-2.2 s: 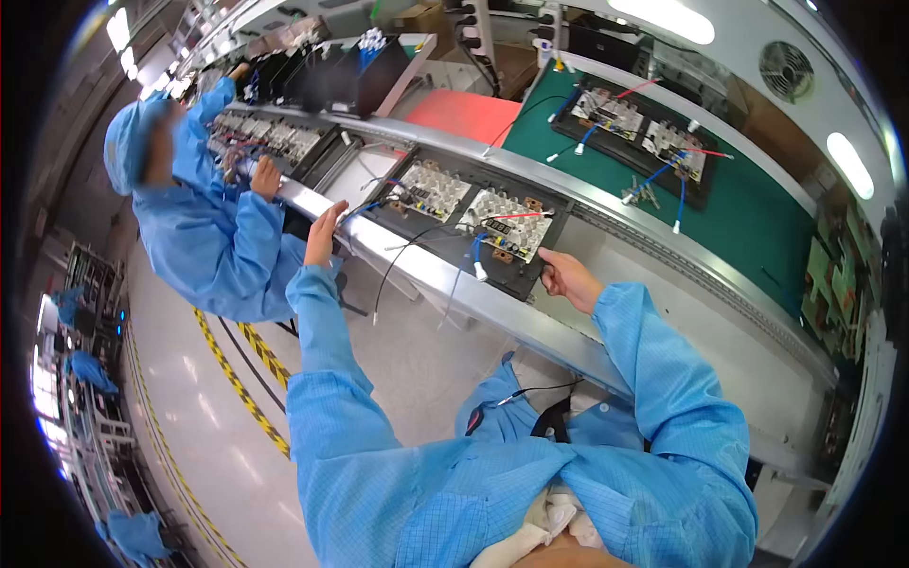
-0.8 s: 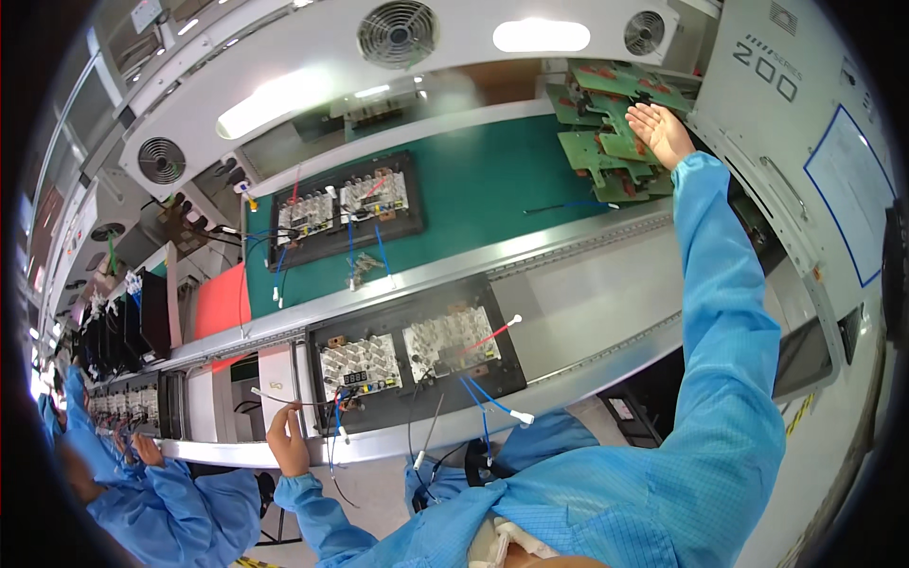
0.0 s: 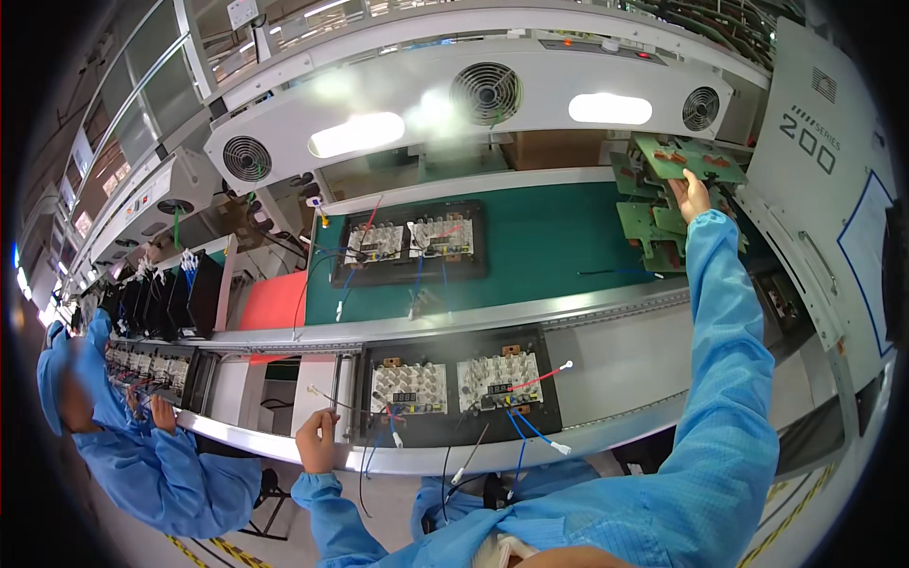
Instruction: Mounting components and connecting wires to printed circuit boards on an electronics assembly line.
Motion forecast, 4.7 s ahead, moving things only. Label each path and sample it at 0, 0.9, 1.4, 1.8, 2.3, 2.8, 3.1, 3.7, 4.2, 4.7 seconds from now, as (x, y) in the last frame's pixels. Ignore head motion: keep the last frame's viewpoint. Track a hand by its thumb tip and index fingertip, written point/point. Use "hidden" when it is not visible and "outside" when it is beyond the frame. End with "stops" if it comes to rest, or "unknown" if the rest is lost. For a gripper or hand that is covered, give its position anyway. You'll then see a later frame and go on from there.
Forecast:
green fixture plate with brown clamps: (687, 159) (525, 482) (473, 536) (499, 514) (449, 347) (466, 316) (465, 337) (466, 343) (476, 301) (637, 294)
left hand: (326, 414)/(332, 412) (333, 562)/(325, 497) (363, 556)/(370, 537) (362, 551)/(372, 535) (299, 393)/(298, 378) (370, 339)/(378, 325) (373, 352)/(382, 342) (382, 339)/(387, 330) (363, 309)/(362, 283) (359, 300)/(352, 247)
right hand: (687, 167)/(681, 165) (672, 496)/(666, 476) (590, 520)/(576, 498) (636, 515)/(621, 495) (659, 357)/(659, 313) (564, 300)/(559, 282) (558, 317)/(551, 303) (549, 314)/(537, 312) (611, 279)/(604, 261) (658, 374)/(683, 321)

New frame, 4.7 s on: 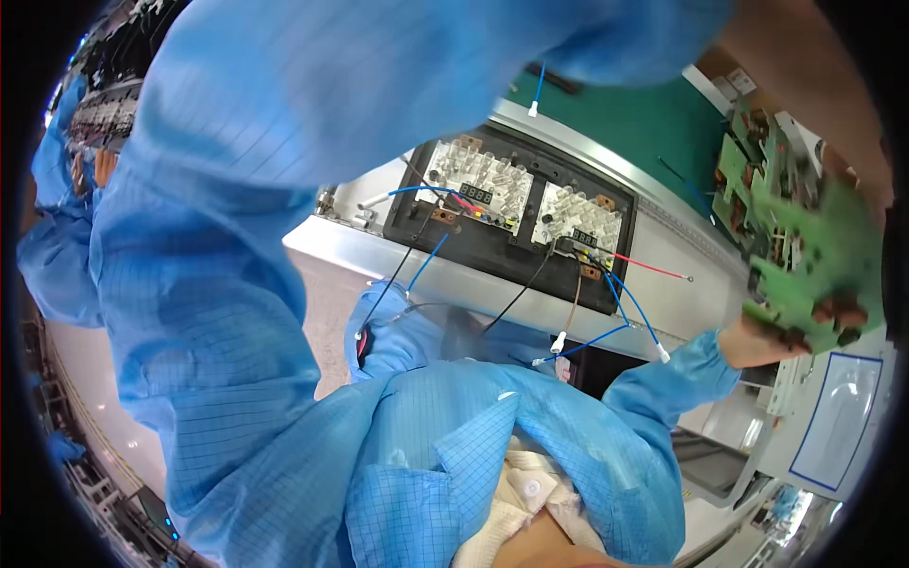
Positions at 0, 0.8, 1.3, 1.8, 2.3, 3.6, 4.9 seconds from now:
green fixture plate with brown clamps: (824, 263) (800, 395) (793, 399) (796, 403) (798, 400) (679, 175) (632, 190)
right hand: (815, 345)/(830, 313) (776, 369)/(775, 364) (776, 368)/(774, 367) (775, 368)/(773, 370) (773, 365)/(770, 365) (764, 216)/(756, 194) (720, 201)/(702, 187)

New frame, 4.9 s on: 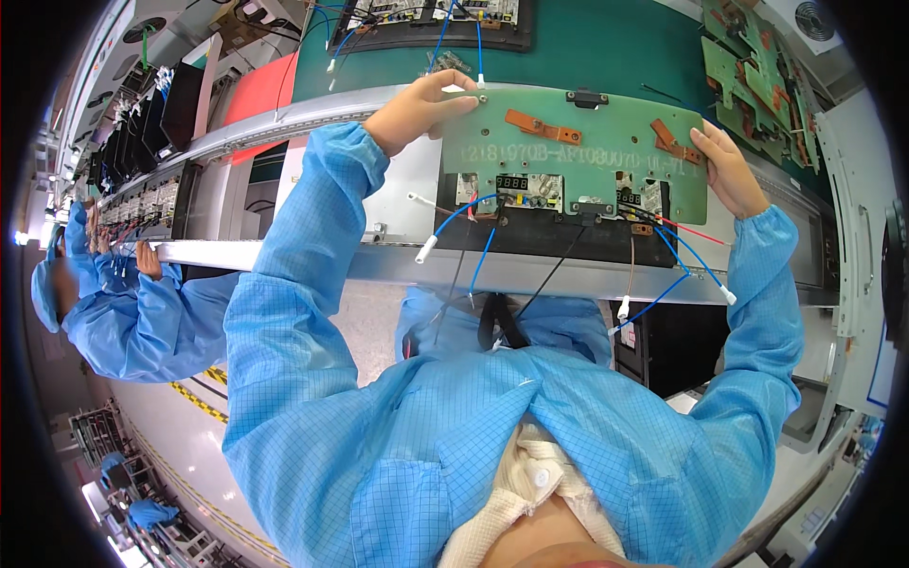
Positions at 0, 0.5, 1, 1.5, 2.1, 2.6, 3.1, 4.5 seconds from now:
green fixture plate with brown clamps: (575, 149) (585, 150) (604, 150) (612, 154) (606, 163) (589, 163) (596, 155) (640, 154)
left hand: (476, 102)/(475, 100) (487, 100)/(484, 97) (495, 102)/(490, 98) (504, 107)/(497, 102) (511, 118)/(505, 108) (511, 112)/(505, 105) (532, 116)/(531, 96) (573, 116)/(588, 91)
right hand: (696, 129)/(675, 118) (689, 138)/(670, 117) (689, 138)/(673, 120) (686, 136)/(674, 127) (680, 144)/(677, 133) (679, 145)/(676, 135) (686, 147)/(676, 125) (707, 154)/(690, 129)

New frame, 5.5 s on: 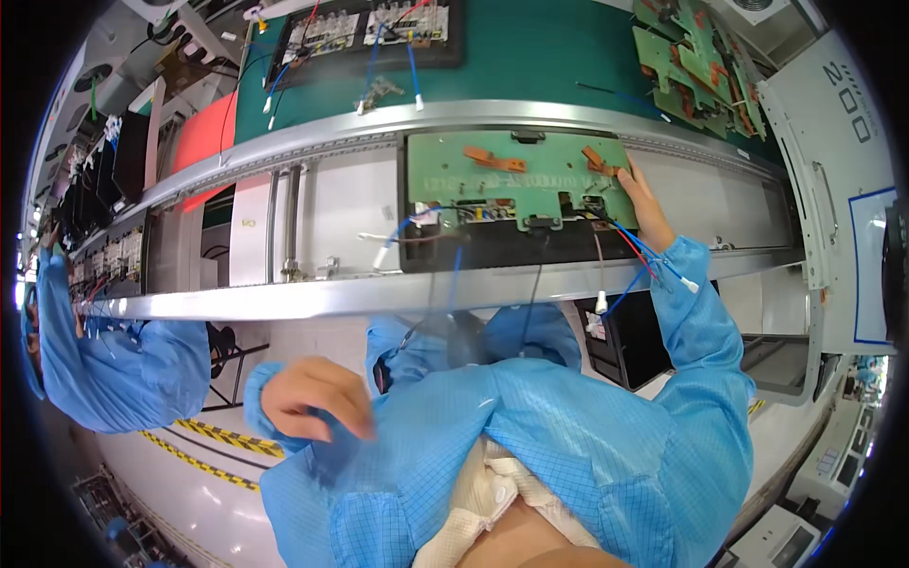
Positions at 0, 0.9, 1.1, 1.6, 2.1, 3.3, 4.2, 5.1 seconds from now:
black carrier tray with two circuit boards: (514, 236) (497, 245) stops
bunch of colored wires with white connectors: (635, 247) (635, 247) (543, 259) (530, 263) (530, 245) (552, 184) (566, 166) (600, 166)
left hand: (335, 420)/(356, 426) (496, 288)/(500, 261) (518, 292)/(516, 276) (529, 277)/(515, 269) (525, 231)/(540, 204) (573, 194)/(574, 185) (598, 179)/(585, 180) (637, 178)/(610, 151)
right hand: (622, 171)/(614, 154) (603, 263)/(593, 232) (583, 278)/(573, 250) (568, 277)/(569, 264) (549, 237)/(544, 217) (561, 200)/(560, 187) (577, 201)/(576, 192) (620, 197)/(624, 208)

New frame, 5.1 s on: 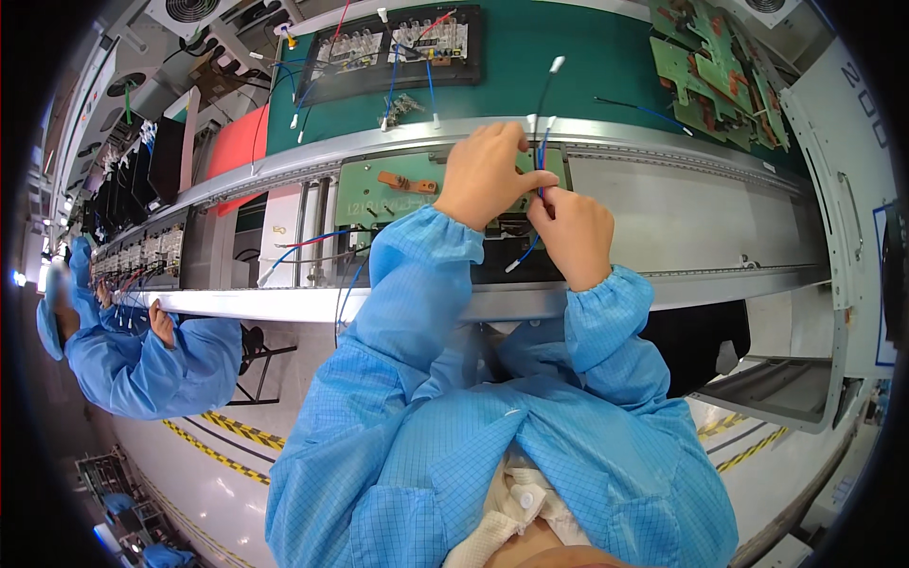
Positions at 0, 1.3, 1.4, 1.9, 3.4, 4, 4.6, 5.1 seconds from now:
bunch of colored wires with white connectors: (541, 170) (532, 160) (531, 168) (539, 174) (564, 185) (572, 184) (576, 178) (579, 194)
left hand: (551, 177)/(521, 152) (531, 166)/(513, 160) (527, 163)/(517, 158) (542, 179)/(523, 171) (557, 186)/(560, 175) (517, 214)/(515, 208) (526, 208)/(518, 205) (536, 223)/(528, 220)
right hand: (537, 199)/(548, 210) (532, 200)/(542, 211) (531, 200)/(539, 211) (531, 206)/(543, 222) (589, 181)/(589, 198) (595, 114)/(584, 107) (601, 105)/(587, 103) (586, 187)/(579, 175)

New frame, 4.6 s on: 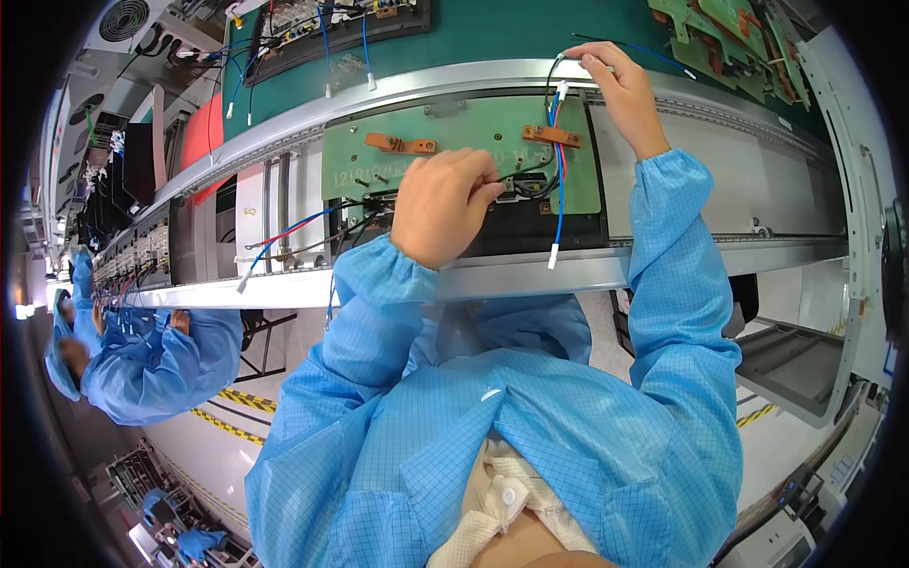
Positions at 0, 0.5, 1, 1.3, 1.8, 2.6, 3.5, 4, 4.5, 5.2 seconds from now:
bunch of colored wires with white connectors: (557, 151) (560, 172) (531, 203) (523, 195) (525, 185) (559, 190) (583, 175) (601, 170) (601, 170) (573, 165)
left hand: (495, 189)/(485, 186) (507, 207)/(497, 204) (503, 227)/(494, 217) (496, 224)/(493, 219) (496, 195)/(501, 182) (474, 290)/(490, 283) (479, 292)/(493, 289) (464, 342)/(473, 334) (389, 386)/(396, 370) unknown
right hand: (589, 59)/(572, 57) (568, 165)/(558, 152) (524, 202)/(530, 189) (524, 197)/(524, 189) (518, 179)/(525, 172) (543, 186)/(549, 182) (548, 194)/(554, 192) (616, 173)/(605, 156) (608, 203)/(601, 187) (588, 196)/(571, 206)

